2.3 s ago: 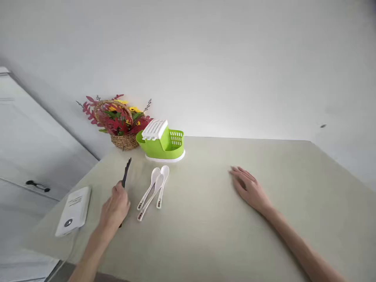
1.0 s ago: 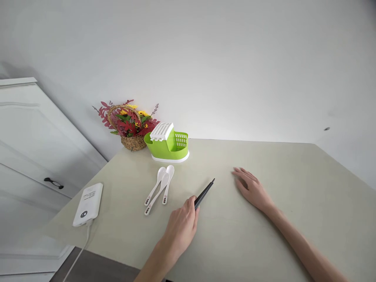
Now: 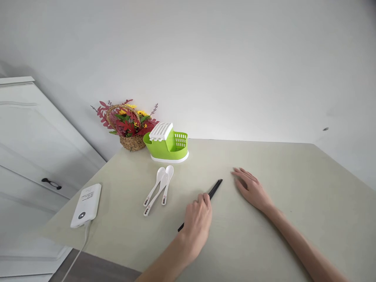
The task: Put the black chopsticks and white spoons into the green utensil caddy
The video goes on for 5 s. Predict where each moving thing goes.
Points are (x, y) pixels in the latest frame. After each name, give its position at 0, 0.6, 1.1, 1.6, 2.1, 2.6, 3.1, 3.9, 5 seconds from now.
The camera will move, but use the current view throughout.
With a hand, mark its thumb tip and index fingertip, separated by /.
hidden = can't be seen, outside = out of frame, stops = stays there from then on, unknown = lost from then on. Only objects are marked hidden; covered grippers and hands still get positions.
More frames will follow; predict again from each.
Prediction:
bunch of white spoons: (160, 187) (160, 187) (162, 184) (163, 184) (164, 183) (237, 201) (243, 204) (242, 206) (239, 213)
left hand: (195, 222)/(206, 201) (201, 196)/(193, 183) (165, 190)/(156, 180) (165, 188)/(157, 187) (164, 190)/(163, 188) (229, 211)/(233, 210) (233, 218)/(237, 207) (235, 222)/(235, 208) (169, 133)/(169, 125)
right hand: (236, 180)/(231, 174) (237, 180)/(231, 173) (237, 180)/(232, 174) (237, 180)/(232, 173) (237, 180)/(231, 173) (251, 170)/(245, 167) (247, 171)/(242, 170) stops

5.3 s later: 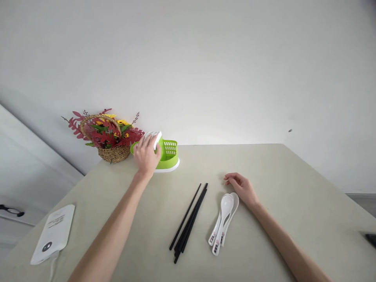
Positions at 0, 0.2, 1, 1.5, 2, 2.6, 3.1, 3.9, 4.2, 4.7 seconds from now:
green utensil caddy: (156, 154) (166, 155) (216, 160) stops
left hand: (158, 144)/(158, 135) (169, 146)/(170, 135) (229, 154)/(225, 141) (231, 158)/(231, 142) (185, 161)/(186, 161) (188, 172)/(188, 161) (189, 173)/(192, 158) (190, 172)/(193, 161) (189, 176)/(189, 175) (199, 209)/(190, 210)
right hand: (229, 177)/(226, 179) (228, 178)/(225, 179) (228, 178)/(226, 180) (228, 179)/(227, 180) (228, 177)/(226, 179) (245, 175)/(246, 170) (241, 176)/(245, 165) (242, 176)/(243, 168) (248, 173)/(247, 171) (237, 180)/(234, 182)

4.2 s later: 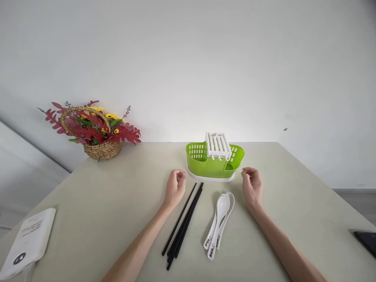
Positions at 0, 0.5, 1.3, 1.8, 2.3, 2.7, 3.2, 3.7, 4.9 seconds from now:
pair of black chopsticks: hidden hidden hidden hidden (173, 212) (174, 211) (168, 204) (168, 204) (154, 192)
left hand: (184, 176)/(184, 174) (194, 211)/(184, 213) (192, 208)/(187, 213) (191, 208)/(187, 212) (183, 203)/(179, 209) (181, 201)/(178, 207) (174, 195)/(171, 201) (174, 194)/(172, 199) (161, 186)/(161, 187)
right hand: (245, 173)/(244, 171) (234, 180)/(231, 182) stops

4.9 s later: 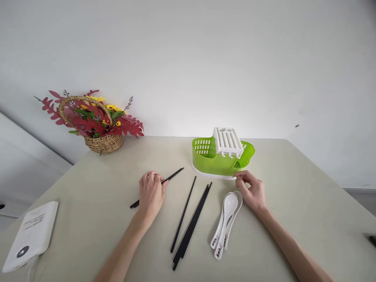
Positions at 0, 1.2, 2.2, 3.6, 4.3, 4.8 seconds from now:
pair of black chopsticks: (157, 187) (149, 171) (154, 176) (178, 191) (183, 177) (180, 179)
left hand: (164, 181)/(164, 182) (153, 167)/(155, 175) (156, 173)/(158, 189) (179, 193)/(184, 203) (180, 188)/(184, 186) (182, 192)/(184, 191)
right hand: (239, 179)/(235, 179) (239, 179)/(235, 179) (237, 178)/(234, 178) (178, 183)/(179, 187) (181, 166)/(189, 174) (174, 167)/(186, 174)

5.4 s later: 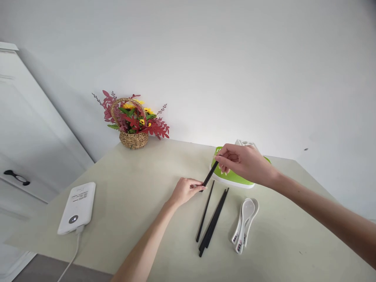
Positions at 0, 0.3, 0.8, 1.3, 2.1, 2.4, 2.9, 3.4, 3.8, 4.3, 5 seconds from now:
pair of black chopsticks: (210, 173) (211, 173) (211, 173) (212, 172) (211, 172) (212, 172) (212, 171) (246, 130) (235, 141) stops
left hand: (206, 187)/(207, 188) (206, 188)/(206, 186) (207, 189)/(207, 187) (209, 188)/(208, 180) (205, 184)/(204, 187) (206, 184)/(204, 187) (208, 185)/(204, 186) (207, 188)/(203, 180) (205, 187)/(204, 183) (205, 186)/(205, 184) (209, 189)/(207, 194)
right hand: (215, 159)/(220, 164) (215, 159)/(221, 164) (216, 158)/(223, 164) (218, 158)/(225, 164) (218, 156)/(224, 162) (219, 157)/(225, 162) (220, 156)/(226, 163) (266, 109)/(271, 114) (243, 125)/(248, 128) (236, 128)/(241, 132) (227, 167)/(234, 176)

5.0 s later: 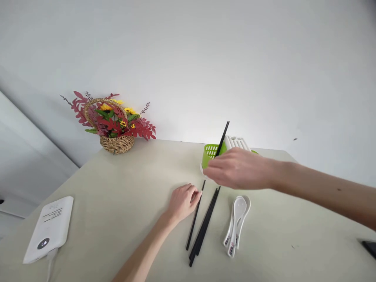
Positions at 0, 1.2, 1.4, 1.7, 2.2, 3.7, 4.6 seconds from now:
pair of black chopsticks: hidden (191, 195) (185, 190) (185, 190) (181, 188) (203, 193) (201, 189)
left hand: (199, 193)/(197, 198) (192, 197)/(192, 196) (187, 190)/(186, 191) (188, 188)/(185, 191) (183, 187)/(184, 189) (205, 197)/(206, 201) (202, 192)/(203, 198)
right hand: (214, 172)/(221, 180) (239, 214)/(244, 220) (238, 216)/(242, 223) (235, 221)/(240, 226) (228, 227)/(231, 230) (203, 176)/(205, 187) (204, 167)/(215, 175)

